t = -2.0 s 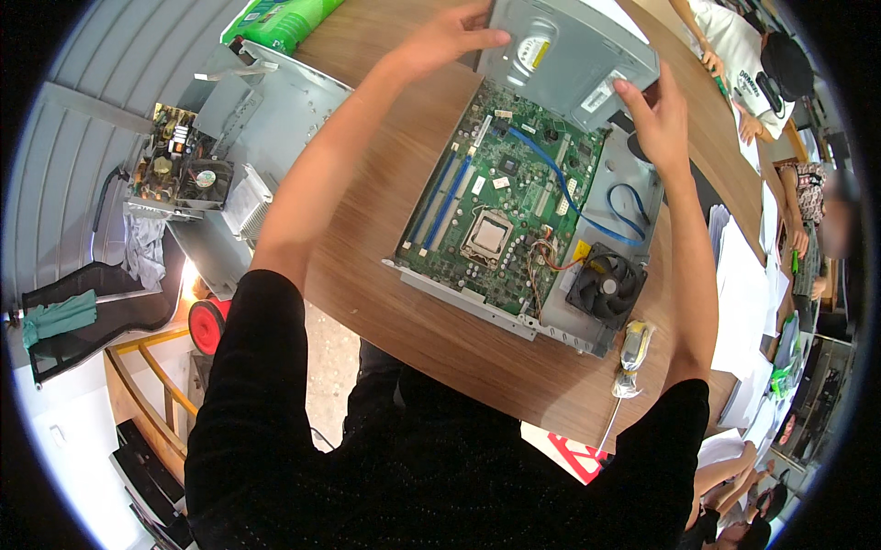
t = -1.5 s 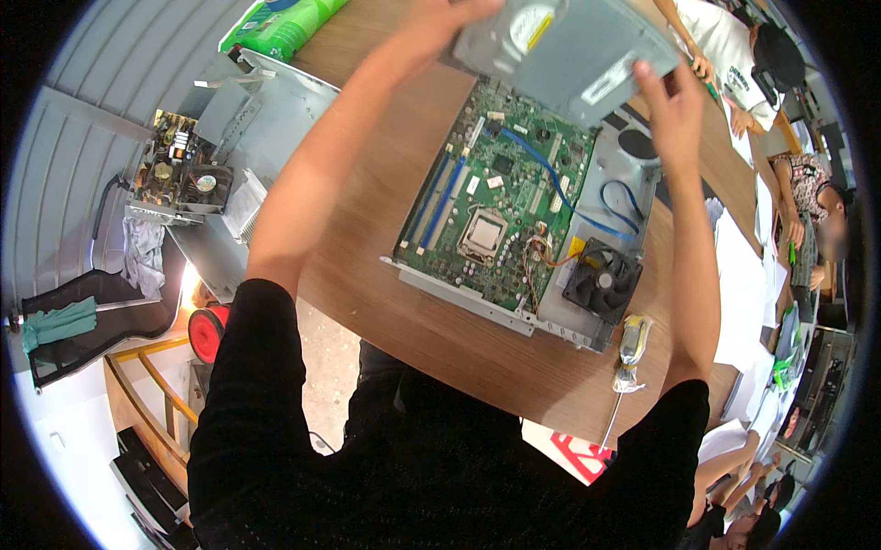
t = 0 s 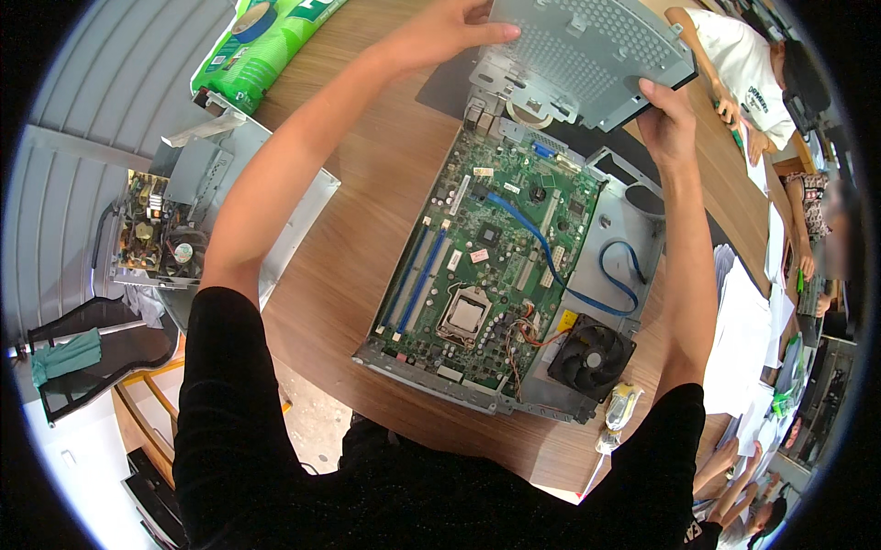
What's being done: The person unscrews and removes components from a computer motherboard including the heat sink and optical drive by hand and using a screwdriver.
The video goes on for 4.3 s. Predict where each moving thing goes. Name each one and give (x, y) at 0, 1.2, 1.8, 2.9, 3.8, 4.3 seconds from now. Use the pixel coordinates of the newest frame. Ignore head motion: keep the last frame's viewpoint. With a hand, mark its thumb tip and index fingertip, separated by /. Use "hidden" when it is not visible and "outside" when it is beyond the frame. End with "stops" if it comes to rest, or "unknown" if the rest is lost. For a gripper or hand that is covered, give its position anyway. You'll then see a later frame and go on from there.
optical drive in metal cage: (585, 58) (670, 456) (668, 449) (661, 446) (670, 427) (670, 431)
computer chassis with green motherboard: (512, 268) (516, 227) (554, 207) (547, 278) (510, 307) (514, 332)
black cooling fan: (592, 357) (592, 357) (592, 357) (592, 357) (592, 357) (599, 234)
left hand: (516, 33)/(515, 14) (478, 71)/(456, 59) (408, 155)/(390, 150) (424, 372)/(402, 336) (374, 396)/(345, 343) (599, 231)/(625, 195)
right hand: (642, 80)/(632, 44) (666, 508)/(679, 484) (660, 500)/(678, 479) (665, 504)/(681, 472) (677, 480)/(687, 451) (674, 485)/(682, 454)

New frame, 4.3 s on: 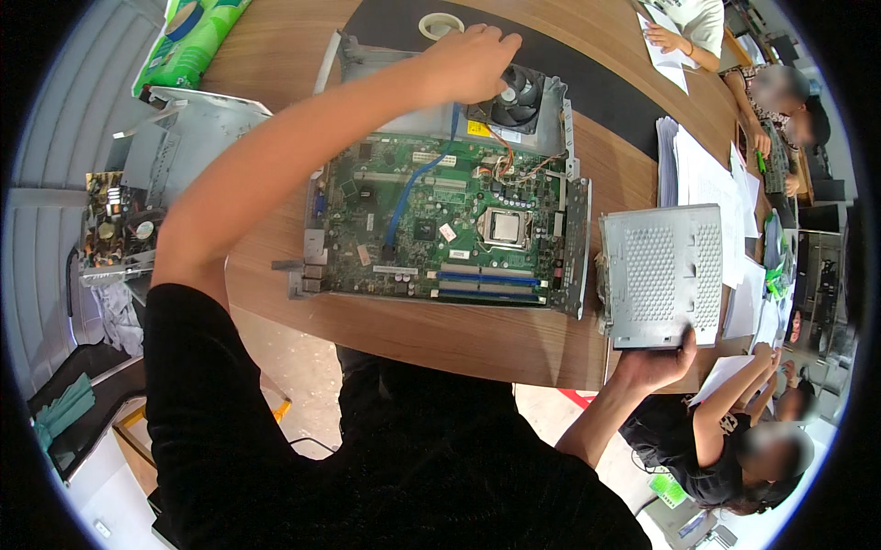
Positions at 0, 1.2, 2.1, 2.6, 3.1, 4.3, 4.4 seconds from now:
optical drive in metal cage: (663, 276) (637, 135) (636, 129) (650, 131) (536, 205) (386, 298) (386, 299)
black cooling fan: (507, 95) (482, 186) (469, 183) (468, 148) (435, 127) stops
left hand: (498, 82)/(511, 47) (461, 146)/(461, 137) (457, 136)/(472, 128) (421, 130)/(447, 113) (364, 252)/(364, 168) (317, 171)/(369, 153) (314, 170)/(370, 154)
right hand: (695, 332)/(689, 300) (650, 177)/(674, 166) (650, 159)/(674, 157) (687, 157)/(693, 154) (624, 287)/(634, 243) (427, 411)/(436, 393) (425, 409)/(433, 390)

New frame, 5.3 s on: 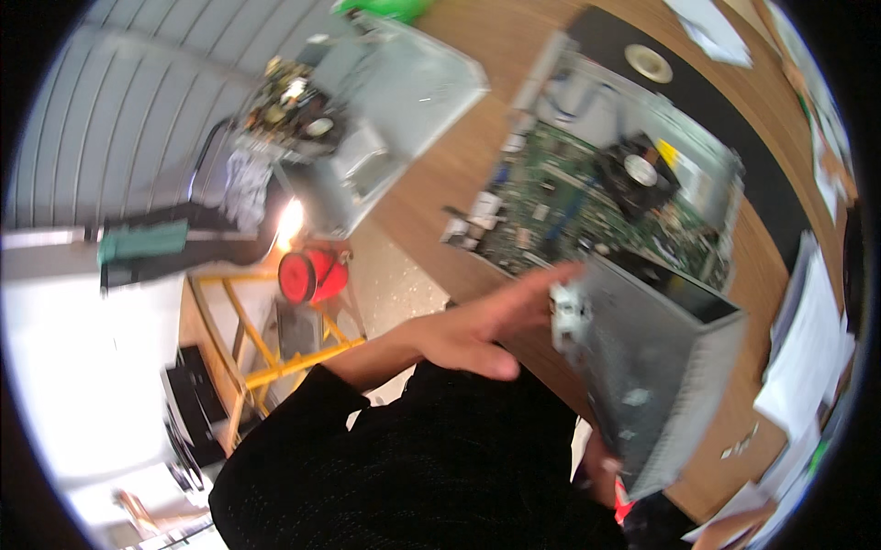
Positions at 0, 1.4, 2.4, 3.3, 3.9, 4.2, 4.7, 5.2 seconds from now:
optical drive in metal cage: (654, 364) (705, 360) (715, 316) (518, 75) (500, 123) (497, 134) (479, 142) (460, 160)
left hand: (509, 378)/(573, 262) (501, 271)/(522, 245) (481, 230)/(488, 219) (402, 133)/(424, 85) (444, 202)/(409, 155) (450, 221)/(421, 165) (462, 232)/(429, 170) (461, 237)/(431, 187)
right hand: (619, 450)/(660, 433) (727, 437)/(737, 402) (769, 386)/(783, 343) outside (539, 8)/(514, 18) (525, 26)/(525, 19) (478, 33)/(497, 21) (513, 21)/(486, 31)

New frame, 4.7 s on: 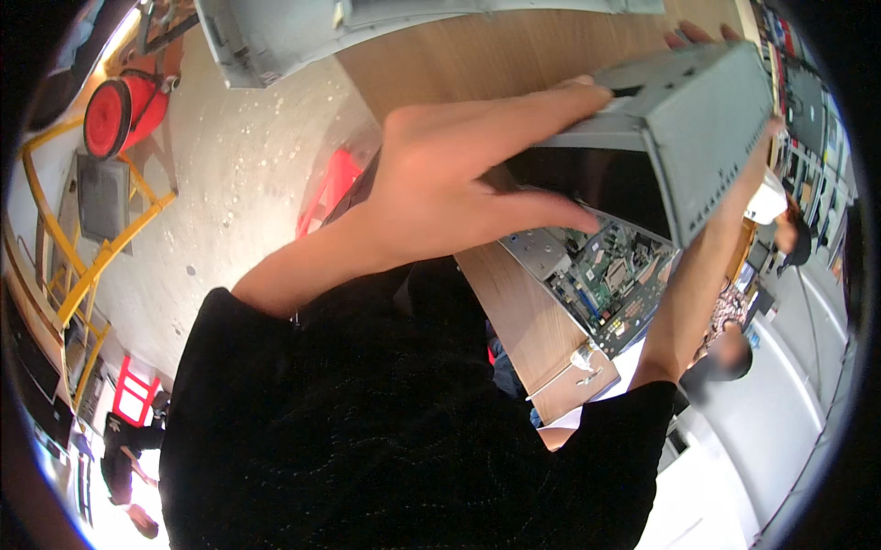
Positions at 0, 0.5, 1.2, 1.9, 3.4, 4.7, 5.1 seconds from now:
optical drive in metal cage: (661, 137) (620, 124) (606, 162) (621, 165) (691, 40) (502, 61) (539, 143)
computer chassis with green motherboard: (606, 268) (606, 268) (606, 268) (606, 268) (606, 268) (661, 314) (689, 366)
left hand: (567, 223)/(593, 109) (554, 223)/(575, 133) (520, 214)/(511, 158) (549, 229)/(534, 121) unknown
right hand: (789, 133)/(724, 31) (779, 122)/(729, 42) (798, 136)/(756, 43) (780, 147)/(741, 60) (538, 326)/(553, 312) (552, 344)/(564, 341) (644, 383)/(650, 381)

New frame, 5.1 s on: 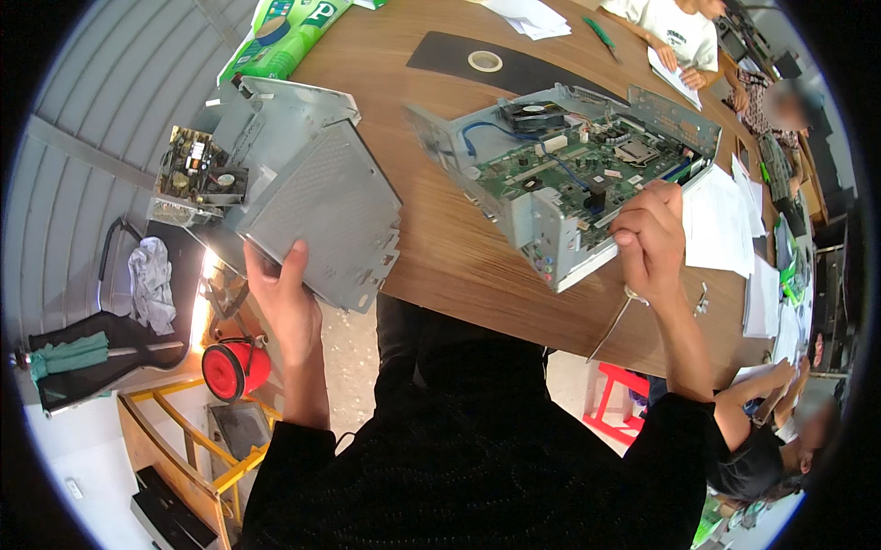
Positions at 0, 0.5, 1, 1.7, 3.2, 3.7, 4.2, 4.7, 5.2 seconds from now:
optical drive in metal cage: (328, 217) (335, 211) (351, 199) (360, 203) (347, 203) (345, 212) (301, 227) (518, 224) (626, 80)
computer chassis with green motherboard: (571, 172) (609, 131) (610, 103) (615, 111) (543, 195) (514, 187) (508, 174) stops
left hand: (298, 242)/(271, 214) (311, 230)/(285, 206) (323, 227)/(291, 196) (338, 229)/(305, 201) (328, 222)/(295, 196) (319, 229)/(289, 211) (331, 293)/(275, 286) (505, 342)/(540, 324) (433, 289)/(430, 249)
right hand: (611, 233)/(619, 226) (713, 99)/(718, 121) (627, 26)/(654, 47) (672, 32)/(669, 47) (612, 246)/(603, 231) (576, 260)/(570, 265) (526, 290)/(526, 249) (596, 280)/(564, 243) (675, 118)/(672, 101)

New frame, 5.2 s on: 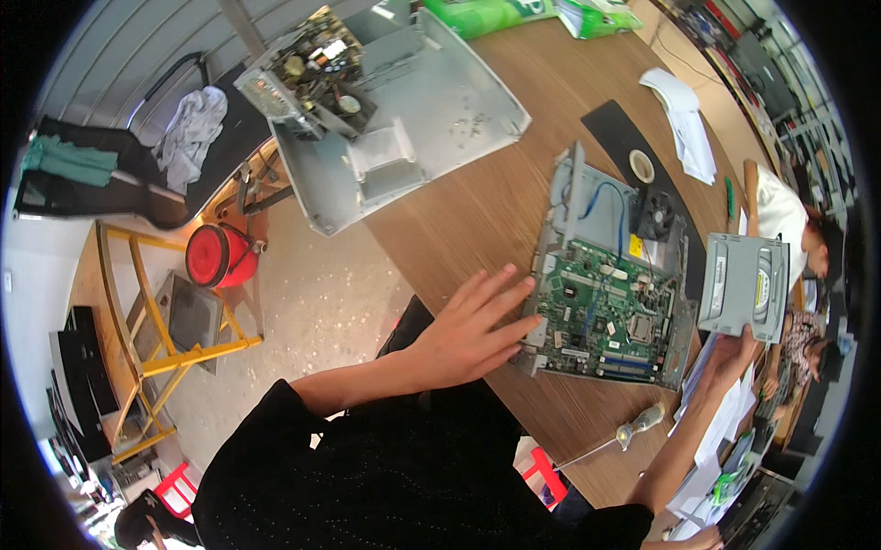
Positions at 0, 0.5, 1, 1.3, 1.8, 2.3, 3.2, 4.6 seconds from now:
optical drive in metal cage: (745, 287) (729, 281) stops
computer chassis with green motherboard: (613, 282) (613, 282) (613, 282) (613, 282) (613, 282) (601, 293) (593, 297) (602, 299)
aluminum heat sink: (384, 164) (384, 164) (384, 164) (402, 170) (464, 227) (441, 216) (456, 201) (451, 213)
left hand: (515, 355)/(545, 328) (519, 390)/(555, 378) (393, 168)/(410, 121) (392, 197)/(418, 119) (448, 240)/(459, 152) (422, 196)/(461, 191) (438, 180)/(488, 176) (434, 184)/(491, 182)
right hand: (748, 330)/(753, 313) (720, 307)/(732, 302) (718, 313)/(732, 307) (712, 348)/(712, 338) (686, 352)/(677, 347) (679, 360)/(664, 364) (682, 278)/(694, 259) (684, 338)/(696, 319)

